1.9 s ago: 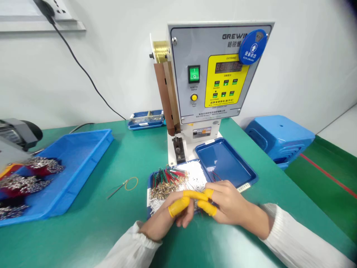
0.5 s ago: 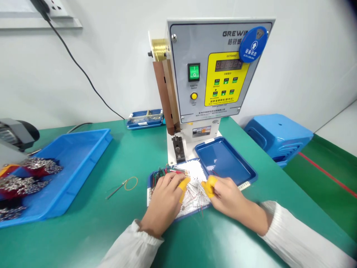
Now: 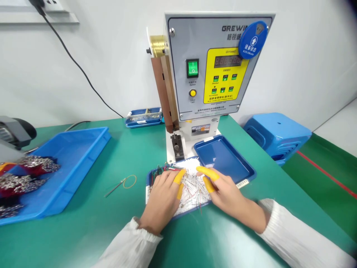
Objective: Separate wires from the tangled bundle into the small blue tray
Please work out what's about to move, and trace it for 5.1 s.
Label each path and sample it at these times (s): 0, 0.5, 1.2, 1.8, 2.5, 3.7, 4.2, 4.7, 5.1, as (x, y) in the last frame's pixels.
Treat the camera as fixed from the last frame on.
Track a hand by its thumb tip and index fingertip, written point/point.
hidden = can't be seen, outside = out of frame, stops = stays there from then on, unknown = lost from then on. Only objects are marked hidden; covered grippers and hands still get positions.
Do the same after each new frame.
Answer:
left hand: (176, 186)/(186, 172) (178, 187)/(190, 176) (173, 185)/(184, 178) (175, 188)/(186, 178) (188, 189)/(189, 181) (188, 190)/(190, 180) (189, 190)/(191, 179) (181, 181)/(182, 184) (179, 177)/(179, 175)
right hand: (209, 184)/(197, 173) (213, 187)/(204, 187) (212, 188)/(205, 189) (209, 184)/(199, 164) (212, 181)/(203, 158) (214, 181)/(209, 159) (210, 183)/(208, 160) (206, 188)/(193, 184) (203, 181)/(193, 177)

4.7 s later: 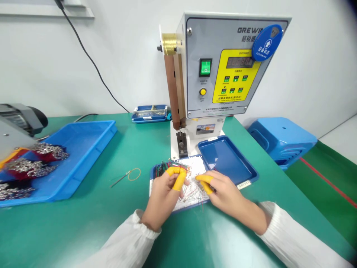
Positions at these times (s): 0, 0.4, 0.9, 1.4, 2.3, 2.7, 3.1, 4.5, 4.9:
small bunch of thin wires with white sleeves: (185, 176) (185, 173) (196, 169) (195, 177) (197, 181) stops
left hand: (186, 176)/(187, 179) (184, 172)/(184, 170) (190, 180)/(193, 174) (190, 180)/(193, 178) (198, 183)/(194, 188) (200, 186)/(196, 189) stops
right hand: (209, 185)/(196, 180) (207, 178)/(197, 174) (206, 175)/(198, 177) (208, 179)/(198, 177) (210, 172)/(202, 166) (215, 167)/(208, 159) (214, 168)/(207, 160) (220, 161)/(219, 151) (220, 160)/(217, 153)

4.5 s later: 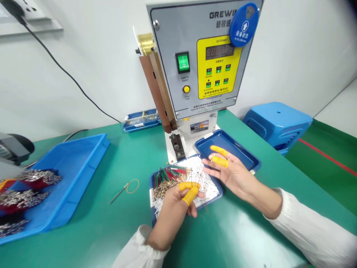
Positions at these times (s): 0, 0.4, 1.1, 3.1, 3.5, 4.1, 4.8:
small bunch of thin wires with white sleeves: (197, 184) (197, 184) (195, 183) hidden (167, 210) (187, 177) (194, 183)
right hand: (216, 159)/(215, 149) (217, 158)/(214, 151) (213, 164)/(211, 150) (203, 178)/(197, 168) unknown

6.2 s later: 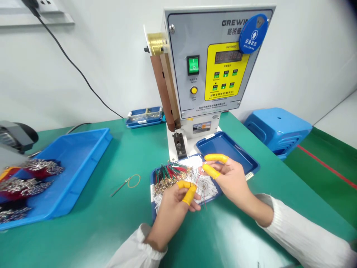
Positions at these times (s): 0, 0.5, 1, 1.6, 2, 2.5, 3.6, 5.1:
left hand: (198, 190)/(196, 192) (199, 191)/(197, 193) (200, 191)/(198, 194) (200, 191)/(198, 194) (198, 191)/(196, 192) (196, 189)/(193, 187) (201, 193)/(200, 198) (199, 186)/(197, 192)
right hand: (204, 168)/(207, 159) (203, 168)/(205, 160) (203, 167)/(205, 160) (202, 168)/(205, 161) (199, 175)/(201, 166) (197, 180)/(197, 176) (207, 168)/(210, 155) (200, 176)/(197, 175)

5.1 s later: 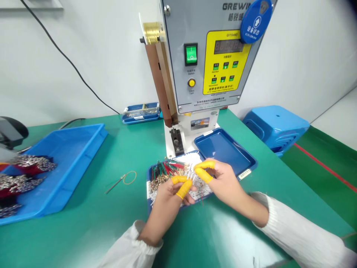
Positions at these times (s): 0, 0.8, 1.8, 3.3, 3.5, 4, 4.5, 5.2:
small bunch of thin wires with white sleeves: (192, 175) (195, 180) (198, 179) (190, 178) (190, 179) (192, 178) (193, 180) (224, 171)
left hand: (196, 183)/(193, 189) (198, 188)/(200, 197) (201, 191)/(201, 197) (189, 192)/(198, 191) (188, 196)/(198, 193) (193, 193)/(199, 198) (197, 192)/(199, 201) (197, 187)/(196, 183)
right hand: (197, 173)/(194, 172) (196, 176)/(194, 182) (200, 170)/(197, 172) (190, 182)/(191, 174) (190, 183)/(192, 182) (193, 182)/(193, 185) (193, 180)/(195, 180) (219, 154)/(215, 152)

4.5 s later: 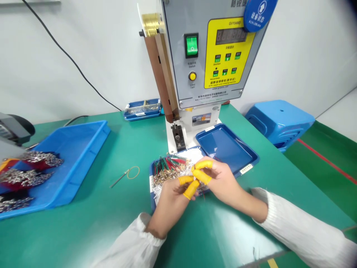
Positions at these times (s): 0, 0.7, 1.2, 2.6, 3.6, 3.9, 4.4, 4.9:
small bunch of thin wires with white sleeves: (195, 175) (225, 166) (223, 166) (220, 164) hidden hidden hidden hidden
left hand: (199, 187)/(200, 194) (198, 182)/(197, 177) (195, 183)/(197, 180) (175, 172)/(182, 161) (181, 183)/(178, 192) (181, 183)/(178, 194) (190, 178)/(189, 180) (194, 181)/(194, 185)
right hand: (195, 174)/(196, 174) (220, 149)/(216, 148) (228, 162)/(222, 160) (230, 167)/(223, 172) (206, 169)/(201, 168) (206, 170)/(200, 167) (201, 176)/(195, 180) (198, 173)/(198, 173)

